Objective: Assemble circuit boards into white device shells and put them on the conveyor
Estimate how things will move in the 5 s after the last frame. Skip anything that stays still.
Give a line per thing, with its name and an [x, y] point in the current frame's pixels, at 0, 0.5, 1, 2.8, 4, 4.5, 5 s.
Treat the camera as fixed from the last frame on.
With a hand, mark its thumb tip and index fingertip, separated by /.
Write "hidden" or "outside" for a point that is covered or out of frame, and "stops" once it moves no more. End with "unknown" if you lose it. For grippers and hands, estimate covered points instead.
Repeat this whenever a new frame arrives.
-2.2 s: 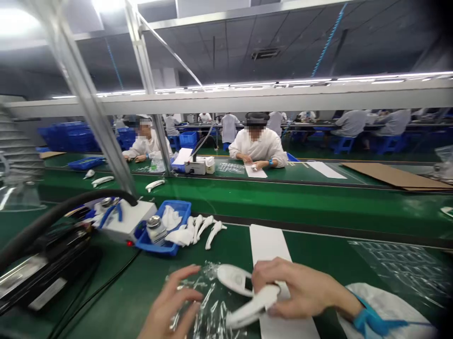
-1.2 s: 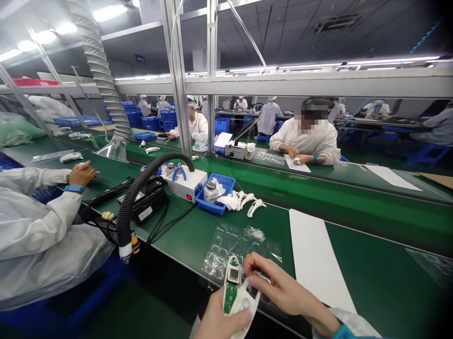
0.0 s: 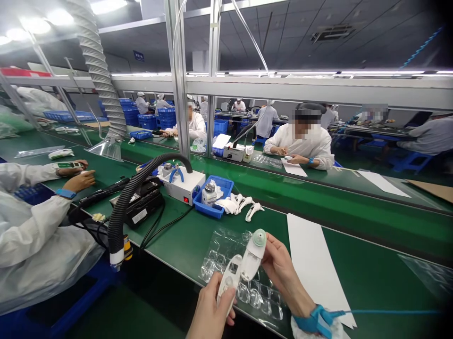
white device shell with green circuit board: [253, 254] [237, 265] [221, 275] [217, 293] [219, 301] [214, 305] hidden
white front cover with buttons: [229, 281] [231, 285] [233, 289] [237, 303] [240, 312] [235, 312] [193, 307]
left hand: [235, 283]/[232, 288] [248, 282]/[245, 266] [234, 280]/[239, 294] [239, 299]/[232, 319] [237, 308]/[233, 321] [232, 313]/[229, 324] unknown
right hand: [260, 235]/[260, 246] [249, 255]/[250, 268] [257, 235]/[257, 243] [260, 266]/[260, 276] [247, 280]/[249, 295] [240, 287]/[244, 287] [189, 302]/[188, 305]

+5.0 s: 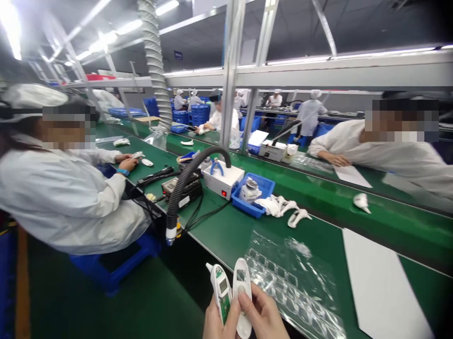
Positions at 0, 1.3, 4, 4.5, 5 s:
white device shell with green circuit board: hidden [168, 269] hidden hidden [319, 308]
white front cover with buttons: [243, 297] [194, 275] hidden hidden [320, 308]
right hand: [240, 290]/[235, 293] [199, 258]/[187, 277] [374, 251]/[368, 251] [369, 251]/[367, 252] [383, 251]/[374, 251]

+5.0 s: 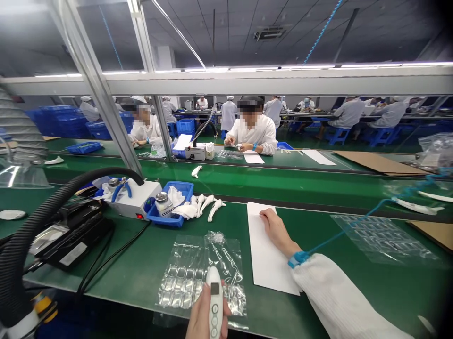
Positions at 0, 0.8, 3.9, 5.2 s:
white device shell with green circuit board: [214, 303] [215, 316] hidden hidden
white front cover with buttons: [215, 302] [218, 315] hidden hidden
white device shell with green circuit board: [418, 207] [418, 207] [418, 207] [332, 170]
left hand: [205, 280]/[225, 288] [206, 287]/[223, 304] unknown
right hand: [262, 216]/[259, 218] [216, 288]/[220, 300] [322, 194]/[322, 193] [328, 180]/[330, 180]

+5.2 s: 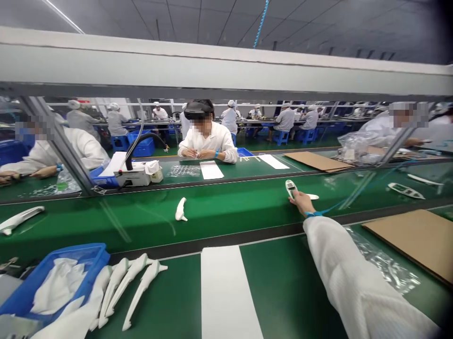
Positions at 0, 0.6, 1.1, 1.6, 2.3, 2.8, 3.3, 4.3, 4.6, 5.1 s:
white device shell with green circuit board: [292, 190] [273, 211] hidden hidden hidden hidden hidden hidden hidden hidden
white front cover with buttons: [310, 197] [264, 225] hidden hidden hidden hidden hidden hidden hidden hidden
right hand: [287, 191]/[288, 190] [277, 210]/[276, 220] unknown

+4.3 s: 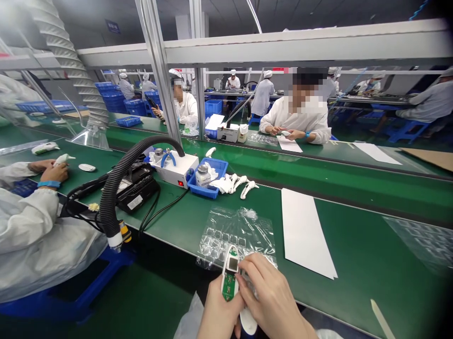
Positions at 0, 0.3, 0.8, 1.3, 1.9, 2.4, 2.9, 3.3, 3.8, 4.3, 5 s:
white device shell with green circuit board: [230, 274] [232, 276] [235, 276] [239, 274] [240, 271] [239, 271] [236, 283] [238, 282] [233, 276] [234, 278] [236, 286]
white front cover with buttons: [248, 315] [252, 316] [254, 316] hidden hidden hidden [255, 311] [255, 305] [250, 311] [250, 308] [257, 315]
left hand: [253, 278]/[244, 292] [254, 278]/[248, 294] [251, 277]/[251, 284] [234, 285]/[238, 284] [229, 285]/[235, 287] [229, 284]/[236, 288] [256, 298]/[252, 294] [255, 294]/[253, 274] [254, 287]/[252, 282] [251, 296]/[245, 296] [255, 306]/[250, 306]
right hand: [244, 273]/[237, 274] [247, 269]/[242, 281] [247, 273]/[241, 282] [244, 276]/[246, 290] [246, 272]/[248, 288] [245, 275]/[253, 289] [253, 269]/[250, 272] [252, 267]/[252, 276] [251, 280]/[251, 294] [257, 267]/[251, 270] [251, 274]/[250, 285]

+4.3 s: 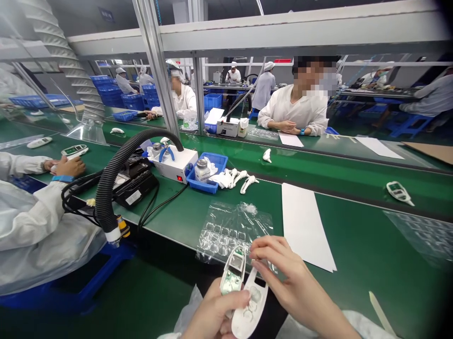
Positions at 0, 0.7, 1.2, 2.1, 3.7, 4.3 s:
white device shell with green circuit board: [234, 272] [236, 280] [236, 281] [235, 278] [237, 290] [237, 291]
white front cover with buttons: [250, 301] [256, 308] [255, 309] [249, 310] [248, 315] [247, 316]
left hand: [251, 290]/[244, 289] [254, 300]/[249, 300] [258, 301]/[250, 297] [248, 292]/[248, 279] [243, 310]/[244, 301] [242, 313]/[243, 305]
right hand: [257, 261]/[251, 264] [251, 268]/[250, 279] [249, 268]/[251, 279] [246, 273]/[247, 285] [250, 274]/[248, 285] [251, 275]/[253, 286]

